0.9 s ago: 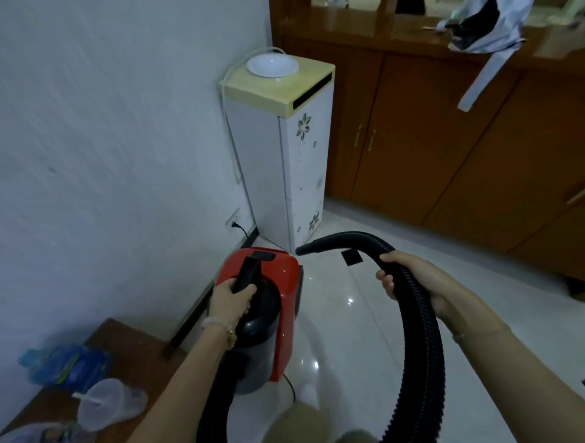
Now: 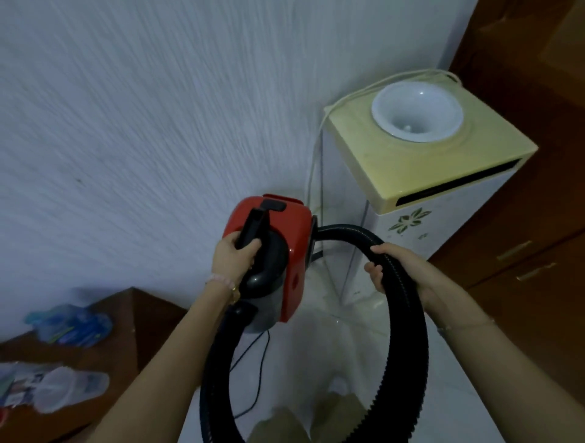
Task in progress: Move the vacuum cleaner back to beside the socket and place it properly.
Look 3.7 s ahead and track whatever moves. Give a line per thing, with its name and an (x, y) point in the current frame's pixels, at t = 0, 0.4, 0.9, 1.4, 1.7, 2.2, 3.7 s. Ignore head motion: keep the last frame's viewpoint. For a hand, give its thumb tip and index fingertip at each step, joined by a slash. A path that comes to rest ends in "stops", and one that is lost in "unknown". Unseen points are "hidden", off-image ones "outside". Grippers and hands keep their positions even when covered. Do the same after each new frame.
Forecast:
red and black canister vacuum cleaner: (270, 256) (272, 240) (245, 275) (245, 267) (270, 287) (294, 303) (296, 282)
black ribbed vacuum hose: (405, 306) (401, 278) (382, 289) (351, 271) (353, 288) (346, 298) (339, 288)
black vacuum power cord: (261, 370) (291, 352) (305, 311) (293, 273) (286, 249) (260, 281) (254, 284)
left hand: (258, 238)/(257, 245) (259, 229)/(259, 232) (236, 258)/(235, 263) (247, 267)/(245, 268) (275, 294)/(273, 296) (295, 315)/(300, 317) (316, 310)/(316, 311)
right hand: (366, 247)/(359, 253) (361, 226)/(359, 233) (342, 232)/(340, 241) (328, 242)/(329, 247) (333, 269)/(334, 271) (332, 293)/(332, 289) (326, 274)/(328, 262)

